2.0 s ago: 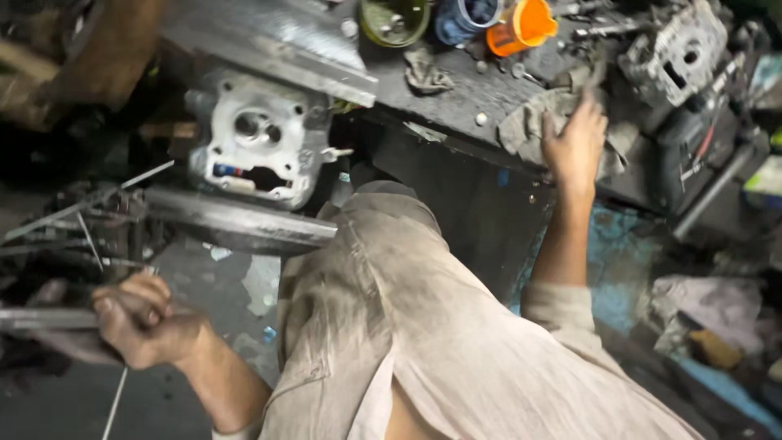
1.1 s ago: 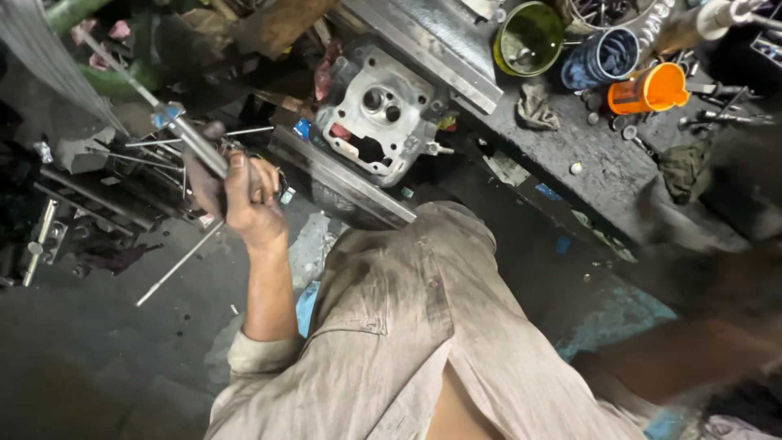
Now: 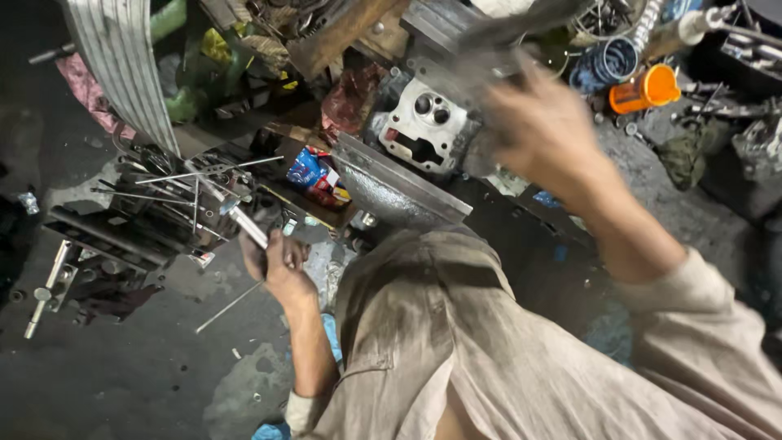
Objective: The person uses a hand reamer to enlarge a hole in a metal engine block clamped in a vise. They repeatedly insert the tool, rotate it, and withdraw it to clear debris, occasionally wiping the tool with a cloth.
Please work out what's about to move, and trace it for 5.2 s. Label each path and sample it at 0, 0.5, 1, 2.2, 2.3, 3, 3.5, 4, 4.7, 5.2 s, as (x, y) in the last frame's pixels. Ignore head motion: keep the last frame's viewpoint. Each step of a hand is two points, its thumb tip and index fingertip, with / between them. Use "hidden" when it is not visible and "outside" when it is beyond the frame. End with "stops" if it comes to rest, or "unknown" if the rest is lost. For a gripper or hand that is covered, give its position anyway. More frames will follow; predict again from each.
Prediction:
steel T-handle reamer: (246, 224) (278, 236) (268, 227) (433, 292) (450, 290) (493, 304) (542, 299) (590, 366) (519, 251) (490, 277)
grey cloth rag: (501, 79) (503, 111) (518, 128) (564, 144) (510, 204) (510, 283) (542, 288) (602, 348) (550, 240) (704, 187)
left hand: (277, 233)/(263, 216) (301, 243)/(292, 226) (293, 239)/(284, 219) (458, 292)/(446, 284) (465, 287)/(455, 280) (488, 319)/(492, 302) (548, 315)/(529, 272) (630, 384)/(656, 398) (496, 239)/(491, 243) (472, 274)/(474, 279)
right hand: (496, 141)/(497, 107) (517, 109)/(481, 78) (561, 93)/(536, 70) (606, 154)/(547, 154) (563, 211)/(523, 197) (533, 302)/(517, 277) (545, 307)/(533, 285) (600, 376)/(580, 365) (556, 247)/(553, 236) (661, 232)/(683, 201)

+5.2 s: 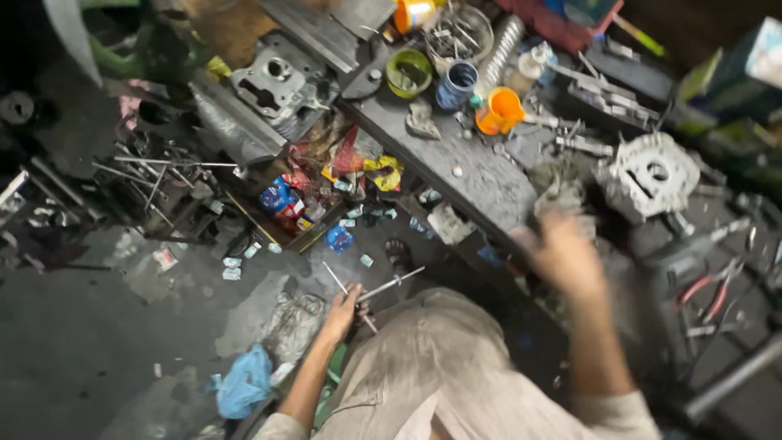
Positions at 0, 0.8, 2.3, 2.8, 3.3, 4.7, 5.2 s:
steel T-handle reamer: (378, 290) (342, 268) (354, 235) (358, 228) (318, 223) (375, 251) (383, 250)
left hand: (357, 280)/(362, 289) (319, 229)/(326, 249) (324, 195)/(335, 213) (331, 190)/(341, 208) (290, 226)/(304, 225) (376, 257)/(377, 253) (381, 255)/(379, 248)
right hand: (513, 239)/(536, 213) (376, 283)/(367, 287) (385, 255)/(384, 234) (391, 240)/(383, 236) (413, 239)/(407, 244) (409, 254)/(406, 240) (428, 216)/(438, 268)

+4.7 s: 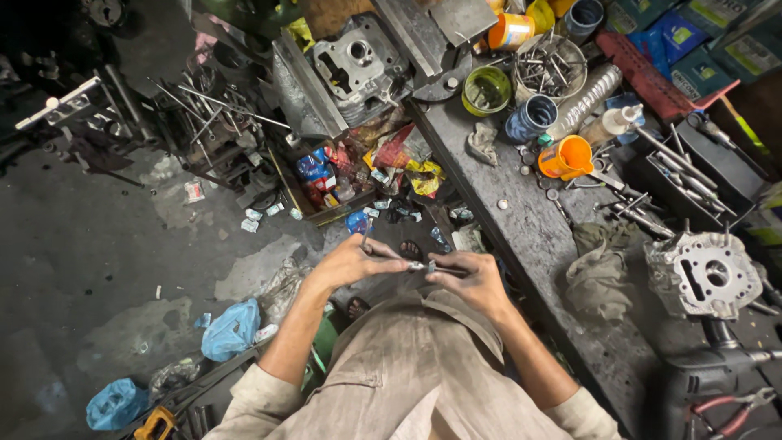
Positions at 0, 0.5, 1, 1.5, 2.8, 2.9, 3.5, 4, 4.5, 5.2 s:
steel T-handle reamer: (401, 262) (410, 264) (402, 281) (361, 308) (321, 181) (310, 154) (399, 17) (384, 81) (384, 78) (377, 57)
left hand: (400, 269)/(401, 264) (406, 269)/(406, 261) (399, 289)/(401, 279) (363, 317)/(364, 301) (309, 179)/(315, 169) (296, 153)/(305, 143) (303, 116)/(320, 95) (302, 52)/(303, 47) (306, 60)/(305, 49) (307, 50)/(305, 37)
right hand: (433, 275)/(434, 260) (464, 245)/(458, 300) (453, 271)/(443, 310) (408, 294)/(409, 339) (373, 162)/(378, 210) (374, 137)/(367, 183) (403, 28)/(376, 22) (391, 95)/(379, 67) (391, 83)/(374, 84) (396, 32)/(392, 49)

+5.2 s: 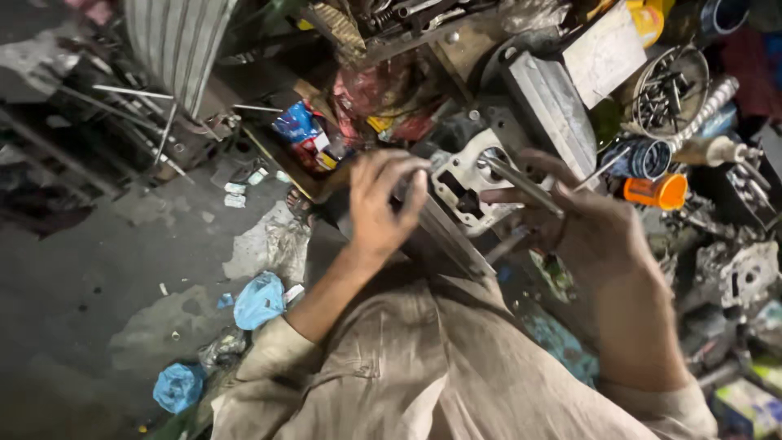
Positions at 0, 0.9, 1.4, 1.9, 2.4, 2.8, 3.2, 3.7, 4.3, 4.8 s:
steel T-handle reamer: (523, 185) (523, 194) (549, 197) (522, 181) (544, 196) (564, 210) (519, 186) (555, 214) (532, 195) (569, 222)
left hand: (421, 177)/(423, 166) (451, 266)/(409, 210) (688, 122)/(695, 68) (458, 262)/(452, 244) (590, 154)/(597, 65) (629, 181)/(547, 166) (452, 263)/(422, 204) (656, 167)/(649, 129) (473, 292)/(452, 290) (620, 162)/(621, 130)
right hand: (570, 178)/(534, 160) (567, 242)/(564, 233) (587, 205)/(544, 201) (543, 214)/(534, 167) (549, 231)/(549, 223) (651, 205)/(665, 160) (527, 211)/(535, 176) (563, 234)/(557, 221) (571, 236)/(567, 178) (564, 261)/(574, 233)

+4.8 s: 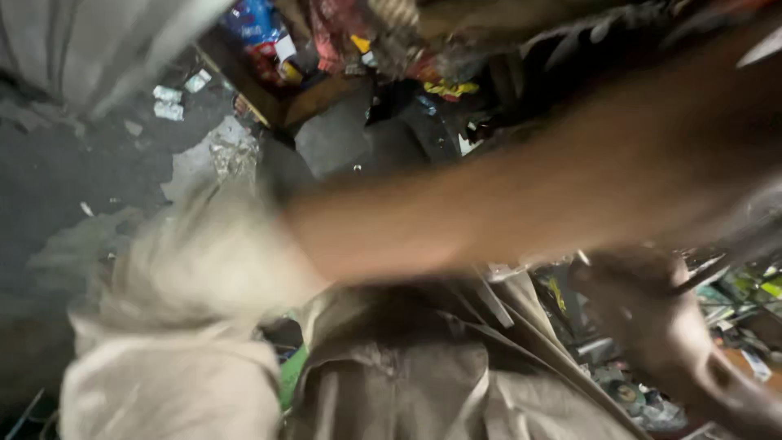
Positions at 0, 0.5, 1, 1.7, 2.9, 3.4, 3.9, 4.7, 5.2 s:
steel T-handle reamer: (593, 263) (590, 260) (557, 239) (596, 259) (566, 218) (546, 211) (558, 223) (545, 212) (569, 215)
left hand: (691, 231)/(707, 189) (597, 300)/(539, 276) (493, 321)/(501, 258) (682, 259)/(611, 212) (672, 215)/(606, 148) (454, 309)/(449, 247) (695, 206)/(753, 114) (468, 312)/(469, 233) (718, 203)/(720, 149)
right hand: (570, 295)/(582, 254) (705, 304)/(711, 276) (566, 299)/(567, 239) (664, 314)/(677, 249) (691, 260)/(709, 199) (550, 256)/(568, 204) (598, 221)/(565, 217) (554, 271)/(563, 223) (585, 245)/(554, 224)

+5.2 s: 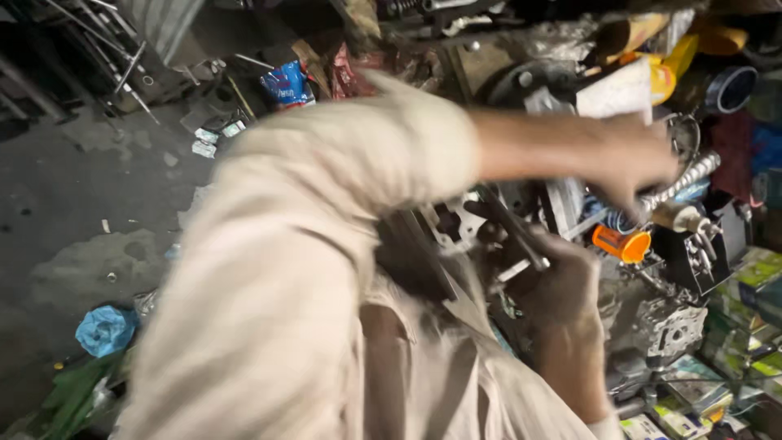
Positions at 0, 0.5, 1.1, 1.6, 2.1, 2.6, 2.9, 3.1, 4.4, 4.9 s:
steel T-handle reamer: (516, 227) (493, 212) (516, 251) (499, 221) (514, 288) (518, 250) (495, 220) (494, 222) (498, 224) (517, 237)
left hand: (636, 223)/(636, 184) (409, 271)/(407, 231) (605, 235)/(620, 188) (448, 281)/(421, 272) (523, 274)/(551, 211) (580, 239)/(517, 209) (422, 268)/(418, 209) (427, 288)/(410, 187) (434, 284)/(417, 182) (641, 236)/(643, 187)
right hand: (520, 240)/(497, 225) (499, 260)/(510, 198) (513, 241)/(500, 226) (536, 281)/(543, 222) (512, 292)/(508, 270) (587, 282)/(571, 255) (504, 264)/(523, 236) (503, 270)/(515, 251) (497, 277)/(505, 239) (524, 251)/(505, 235)

